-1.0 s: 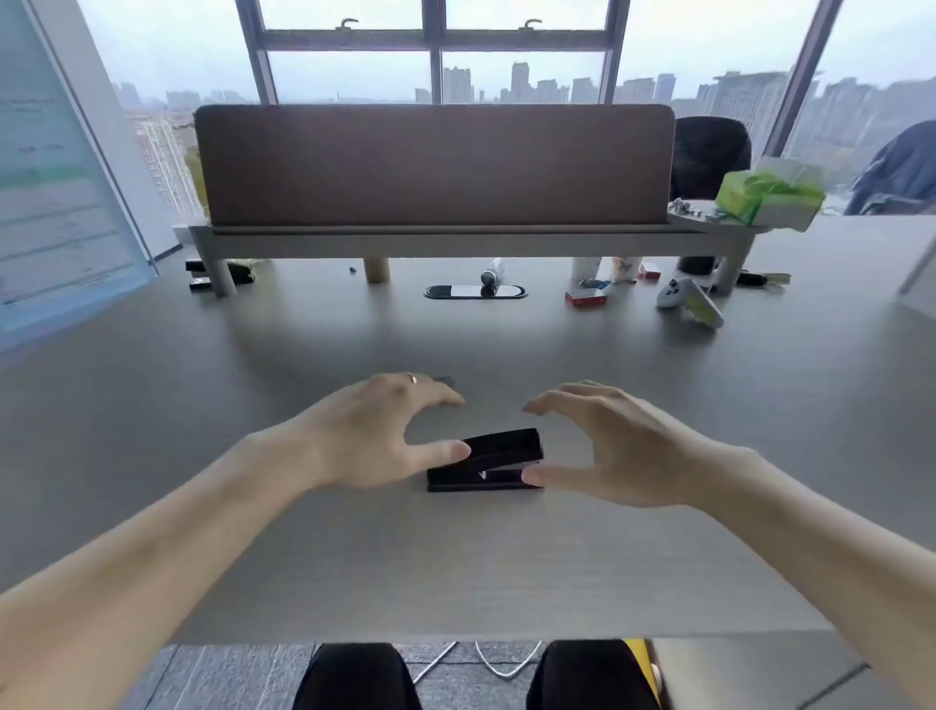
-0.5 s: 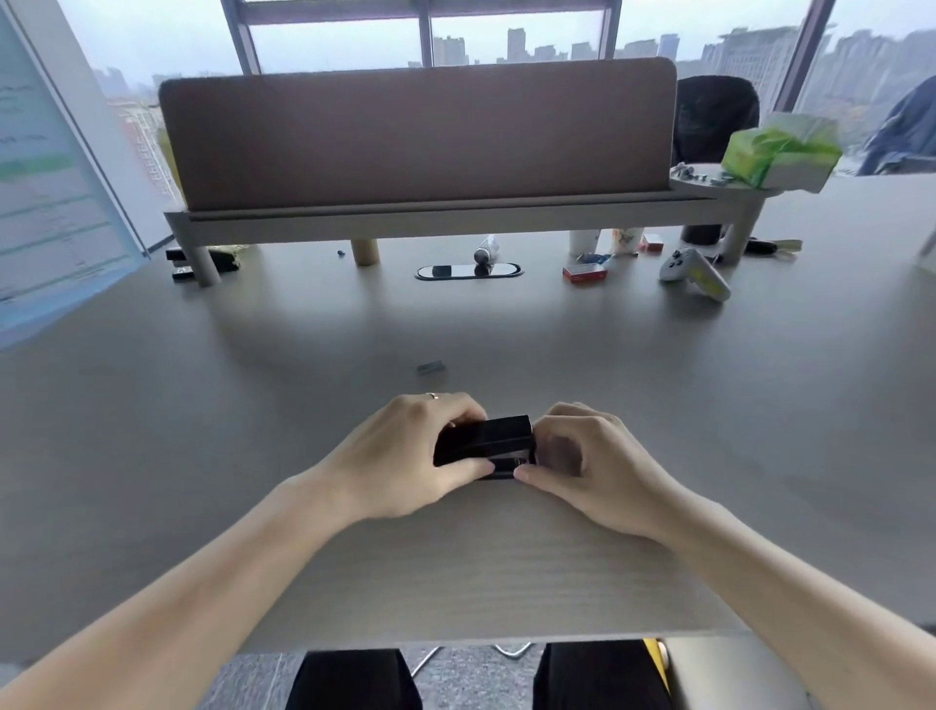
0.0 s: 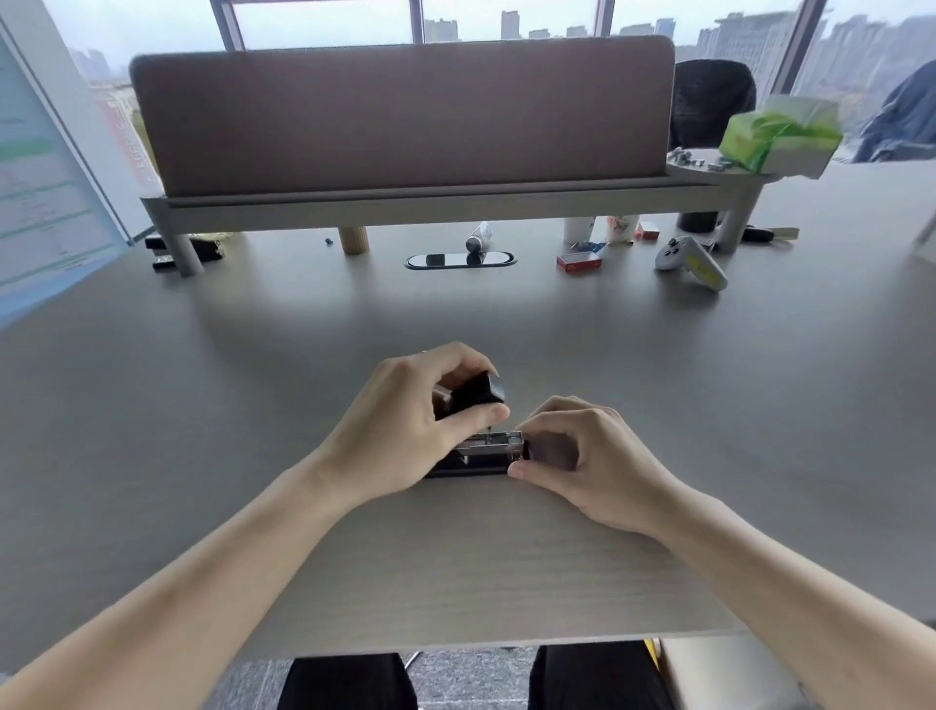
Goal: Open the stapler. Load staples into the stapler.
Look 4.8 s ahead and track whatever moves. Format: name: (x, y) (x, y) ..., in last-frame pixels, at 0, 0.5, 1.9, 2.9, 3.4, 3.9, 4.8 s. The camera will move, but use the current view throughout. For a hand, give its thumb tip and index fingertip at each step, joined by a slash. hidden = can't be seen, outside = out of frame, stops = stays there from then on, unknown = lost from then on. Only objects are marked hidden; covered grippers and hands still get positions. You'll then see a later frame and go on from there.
black stapler: (475, 436) (441, 446) (435, 454) (435, 454) (435, 454) (447, 459) (458, 460)
strip of silver staples: (417, 361) (417, 361) (417, 361) (474, 370) (473, 381) (479, 430) (489, 435)
left hand: (499, 408)/(494, 388) (335, 402)/(339, 378) (415, 408)/(416, 391) (461, 379)/(459, 356) (468, 371)/(452, 369) (473, 432)/(467, 430) (482, 438)/(479, 435)
right hand: (510, 469)/(516, 450) (511, 468)/(517, 452) (526, 418)/(520, 401) (486, 348)/(489, 378) (480, 371)/(492, 380) (515, 456)/(522, 440) (520, 446)/(519, 444)

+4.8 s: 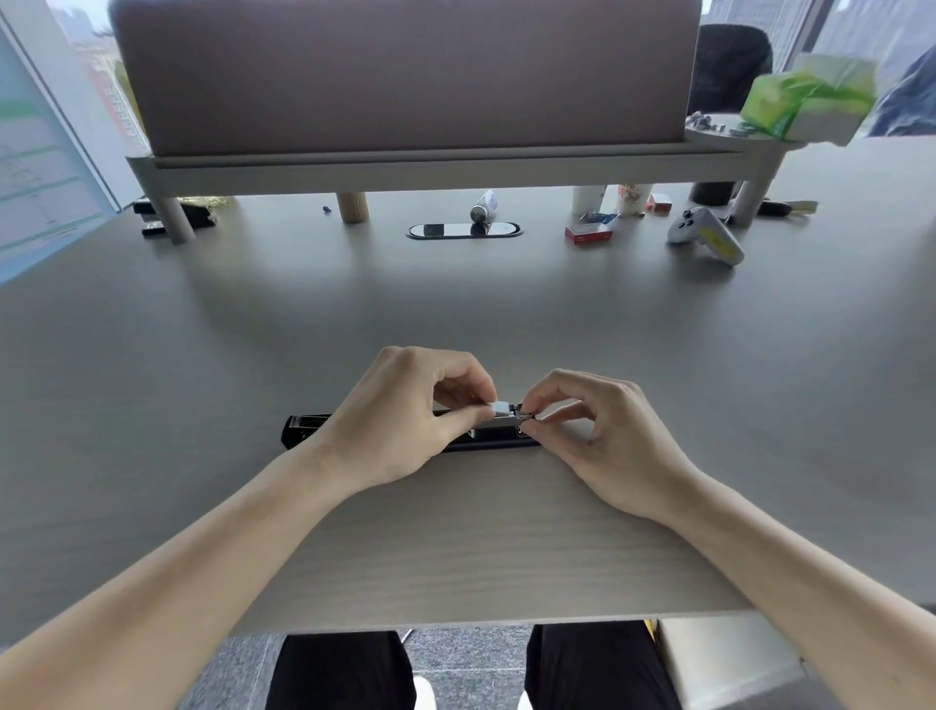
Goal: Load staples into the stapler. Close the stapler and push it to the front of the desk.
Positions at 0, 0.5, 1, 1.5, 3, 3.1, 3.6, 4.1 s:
black stapler: (465, 435) (467, 432) (469, 431) (444, 424) (476, 418) (474, 414) (441, 287) (439, 239)
left hand: (492, 411)/(488, 408) (487, 422)/(484, 415) (474, 430)/(464, 411) (384, 436)/(398, 403) (463, 435)/(444, 401) (452, 429)/(431, 399) (433, 301)/(410, 281) (431, 249)/(413, 233)
right hand: (531, 421)/(530, 419) (531, 420)/(531, 418) (527, 424)/(535, 403) (517, 437)/(528, 391) (529, 443)/(531, 368) (537, 450)/(530, 366) (508, 390)/(495, 331) (508, 387)/(490, 322)

